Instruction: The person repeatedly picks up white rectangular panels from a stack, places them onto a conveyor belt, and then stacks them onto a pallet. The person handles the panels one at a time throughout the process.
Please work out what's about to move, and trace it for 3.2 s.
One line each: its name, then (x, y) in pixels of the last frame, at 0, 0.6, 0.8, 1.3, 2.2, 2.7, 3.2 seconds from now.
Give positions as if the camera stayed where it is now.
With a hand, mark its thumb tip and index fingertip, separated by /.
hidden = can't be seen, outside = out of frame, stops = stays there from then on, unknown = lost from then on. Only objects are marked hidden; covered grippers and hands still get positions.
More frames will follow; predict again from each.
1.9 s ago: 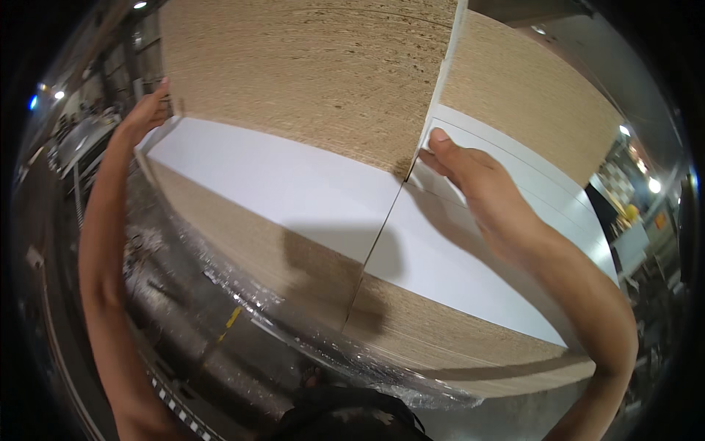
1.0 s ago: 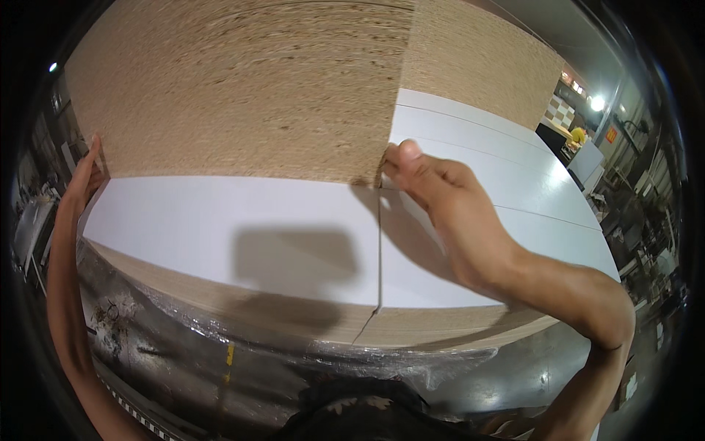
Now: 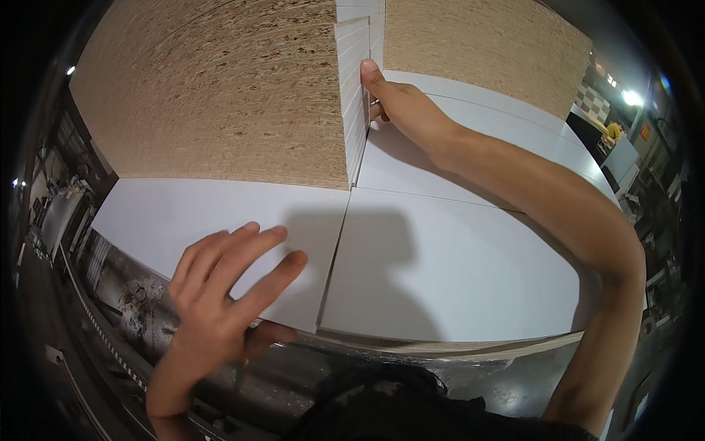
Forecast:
stack of white chipboard panels: (226, 88) (230, 83) (206, 76) (219, 69) (404, 93) (598, 158) (630, 148)
left hand: (312, 348)/(291, 261) (304, 264)/(284, 160) (346, 178)/(363, 91) (355, 173)/(374, 107) (524, 218)/(607, 201) (636, 262)/(665, 254) (635, 278)/(673, 254)
right hand: (358, 65)/(366, 108) (363, 66)/(369, 110) (353, 70)/(362, 107) (369, 58)/(364, 102) (588, 140)/(550, 169) (640, 205)/(613, 202) (636, 217)/(622, 210)

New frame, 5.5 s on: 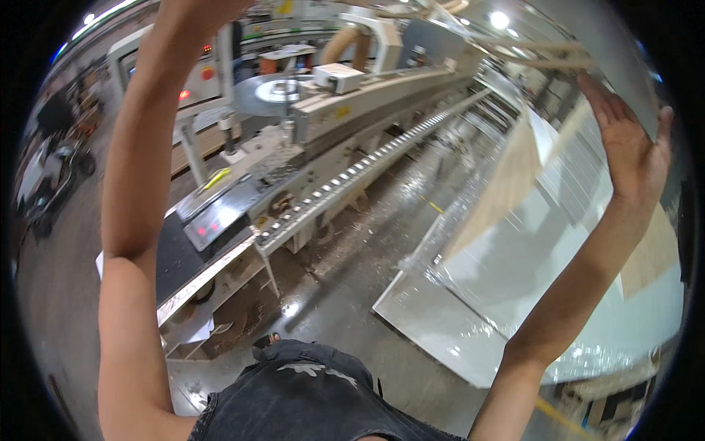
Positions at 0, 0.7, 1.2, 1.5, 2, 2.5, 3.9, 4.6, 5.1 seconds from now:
white rectangular panel: (551, 39) (242, 252) (230, 234) (231, 227) (257, 206) (265, 201) hidden hidden hidden
right hand: (662, 126)/(627, 108) (273, 251)/(276, 248) (251, 237)/(278, 220) (250, 233)/(275, 211) (276, 210)/(296, 191) (326, 192)/(336, 183) (463, 153)/(445, 154) (444, 167)/(437, 173) (444, 168)/(437, 175)

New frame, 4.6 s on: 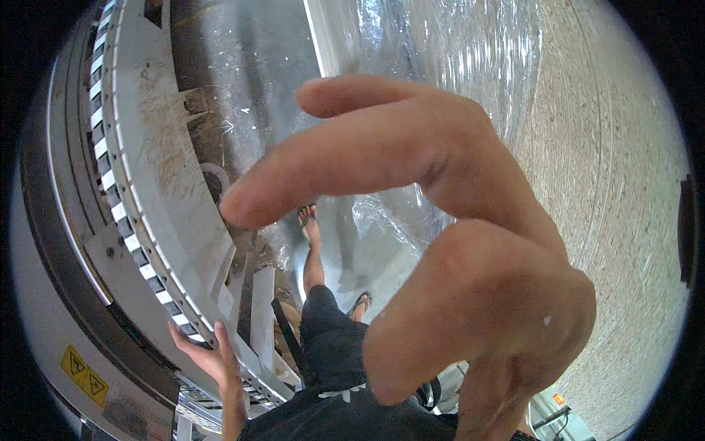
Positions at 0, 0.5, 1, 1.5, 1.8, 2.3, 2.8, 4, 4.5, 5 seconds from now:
left hand: (215, 324)/(170, 323) (221, 330)/(173, 327) (226, 331)/(174, 329) (222, 343)/(175, 331) (223, 340)/(176, 332) (216, 322)/(170, 321) (216, 329)/(161, 340) unknown
right hand: (373, 358)/(327, 292) (344, 284)/(317, 248) (310, 255)/(300, 236) (218, 389)/(222, 378) (220, 387)/(227, 379) (236, 362)/(249, 361) outside (487, 430)/(491, 416) unknown

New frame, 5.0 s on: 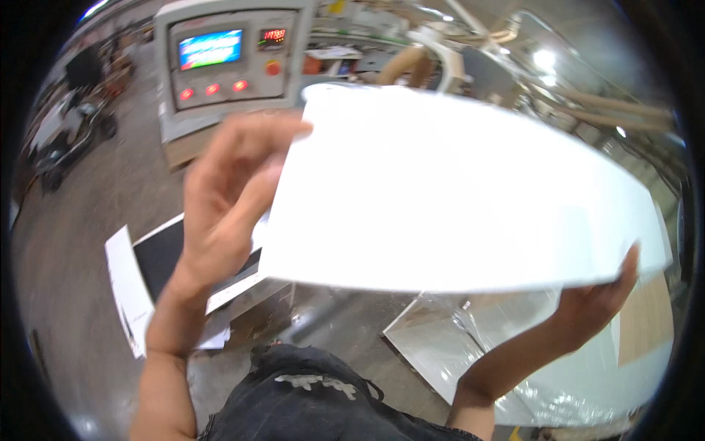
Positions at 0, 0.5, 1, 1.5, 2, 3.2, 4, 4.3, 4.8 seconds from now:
white rectangular panel: (463, 193) (266, 280) (251, 247) (266, 234) (291, 217) hidden hidden hidden hidden
white rectangular panel: hidden hidden hidden hidden hidden (661, 231) (660, 224) (680, 224) (465, 267)
left hand: (285, 185)/(287, 138) (189, 324)/(183, 311) (200, 310)/(178, 287) (210, 301)/(189, 275) (239, 274)/(224, 252) (597, 244)/(615, 226) (656, 215)/(659, 206) (669, 194)/(679, 189) (242, 282)/(253, 236)
right hand: (612, 257)/(612, 216) (297, 279)/(299, 276) (272, 253)/(299, 236) (286, 239)/(308, 227) (321, 214)/(334, 202) (381, 401)/(374, 401) (445, 351)/(434, 342) (589, 330)/(582, 297) (560, 309)/(552, 277)

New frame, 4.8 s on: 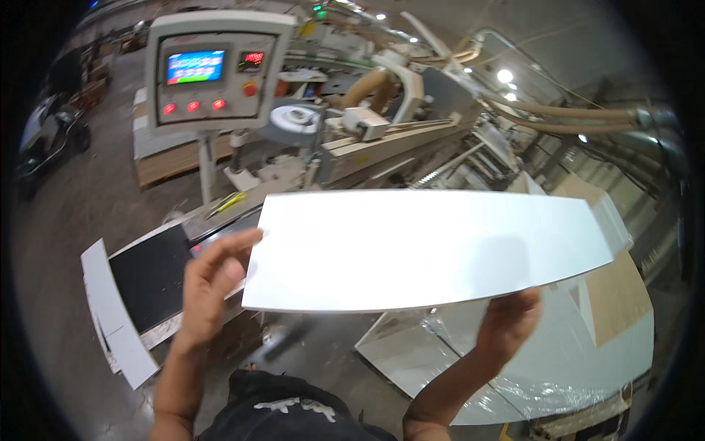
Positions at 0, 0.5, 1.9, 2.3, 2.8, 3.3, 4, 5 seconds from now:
white rectangular panel: (435, 248) (241, 277) (266, 233) (286, 219) (350, 201) hidden hidden hidden
white rectangular panel: hidden hidden hidden hidden (613, 209) (613, 209) (612, 211) (315, 261)
left hand: (242, 268)/(251, 231) (172, 325)/(159, 308) (220, 288)/(200, 260) (253, 266)/(239, 237) (342, 223)/(343, 206) (614, 236)/(628, 227) (614, 217)/(621, 214) (179, 322)/(172, 293)
right hand: (526, 291)/(517, 267) (267, 283)/(267, 282) (285, 236)/(298, 233) (329, 264)/(341, 259) (329, 370)/(349, 371) (371, 383)/(381, 379) (413, 379)/(420, 370) (386, 285)/(395, 263)

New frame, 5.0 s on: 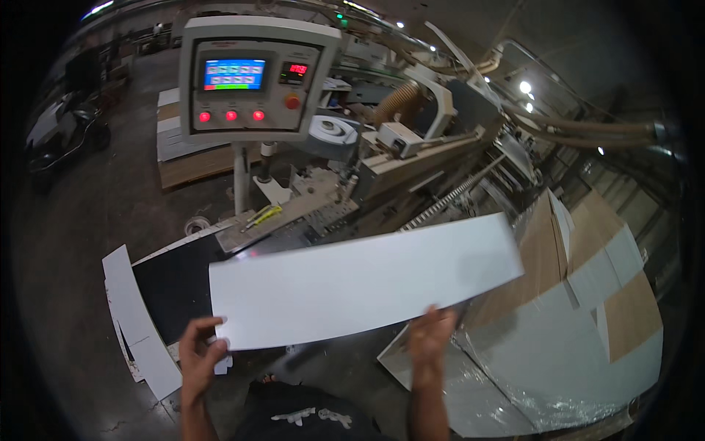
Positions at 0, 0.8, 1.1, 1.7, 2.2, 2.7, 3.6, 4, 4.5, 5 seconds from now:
white rectangular panel: (369, 287) (263, 274) (266, 266) (292, 253) (308, 239) (347, 227) hidden hidden hidden hidden
white rectangular panel: hidden hidden hidden hidden hidden hidden (633, 250) (636, 242) (636, 218) (316, 303)
left hand: (225, 345)/(215, 314) (210, 328)/(192, 311) (211, 326)/(194, 308) (237, 308)/(222, 291) (274, 280)/(259, 265) (331, 256)/(325, 239) (630, 250)/(633, 247) (631, 231)/(638, 226) (591, 257)/(638, 179) (196, 357)/(190, 335)
right hand: (432, 309)/(438, 287) (288, 275)/(308, 266) (290, 270)/(313, 259) (313, 257)/(332, 244) (362, 264)/(365, 257) (372, 393)/(373, 394) (406, 404)/(409, 397) (510, 367)/(518, 348) (645, 294)/(631, 250) (378, 321)/(375, 302)

